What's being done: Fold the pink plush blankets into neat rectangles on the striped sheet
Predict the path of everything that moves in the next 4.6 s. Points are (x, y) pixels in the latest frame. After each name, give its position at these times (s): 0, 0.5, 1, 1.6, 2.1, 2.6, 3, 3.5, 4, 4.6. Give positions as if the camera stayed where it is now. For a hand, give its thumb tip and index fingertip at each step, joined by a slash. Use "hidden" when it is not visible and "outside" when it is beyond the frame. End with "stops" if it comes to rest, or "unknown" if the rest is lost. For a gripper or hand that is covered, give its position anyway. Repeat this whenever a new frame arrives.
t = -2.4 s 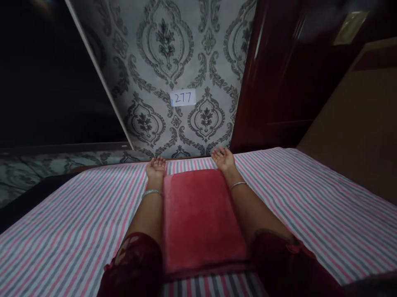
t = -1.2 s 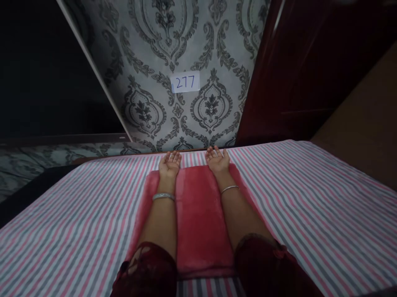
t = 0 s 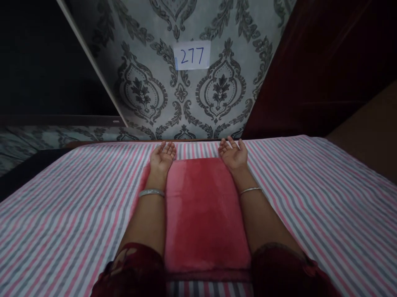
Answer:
left hand: (163, 146)/(163, 142) (163, 147)/(163, 144) (163, 146)/(162, 144) (164, 146)/(164, 144) (165, 145)/(165, 143) (164, 145)/(164, 143) (172, 140)/(172, 136) (162, 160)/(169, 155) (114, 201)/(119, 194) (132, 218)/(129, 205)
right hand: (237, 139)/(228, 136) (235, 139)/(228, 138) (181, 128)/(180, 129) (220, 137)/(215, 138) (233, 138)/(226, 138) (231, 137)/(224, 139) (224, 132)/(223, 133) (248, 155)/(238, 151) (272, 174)/(258, 170) (260, 203)/(255, 190)

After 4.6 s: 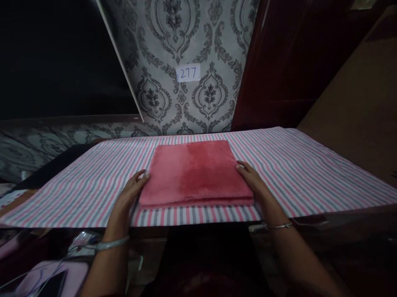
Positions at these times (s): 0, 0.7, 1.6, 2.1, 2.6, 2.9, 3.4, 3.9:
left hand: (150, 174)/(146, 171) (155, 171)/(151, 163) (154, 171)/(147, 164) (152, 181)/(143, 170) (170, 167)/(165, 154) (174, 173)/(170, 161) (174, 172)/(169, 160) (197, 184)/(197, 168)
right hand: (235, 165)/(235, 162) (231, 164)/(230, 158) (226, 163)/(229, 156) (232, 174)/(235, 163) (183, 163)/(182, 151) (180, 167)/(179, 157) (207, 176)/(208, 165) (212, 172)/(209, 160)

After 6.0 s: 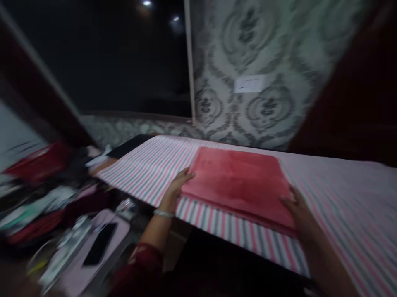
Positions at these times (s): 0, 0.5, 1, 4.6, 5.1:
folded pink plush blanket: (236, 181) (236, 181) (236, 181) (233, 179) (245, 212)

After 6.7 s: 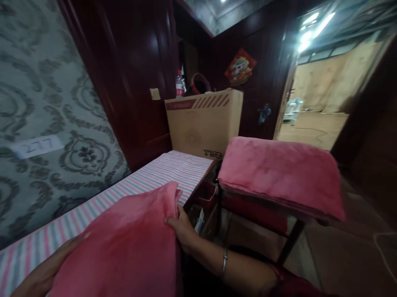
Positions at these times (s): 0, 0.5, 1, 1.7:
folded pink plush blanket: (127, 247) (218, 144) (278, 147) (275, 146)
right hand: (165, 221)/(168, 206) (269, 110)/(263, 114) (313, 127)/(308, 130) (310, 131)/(309, 131)

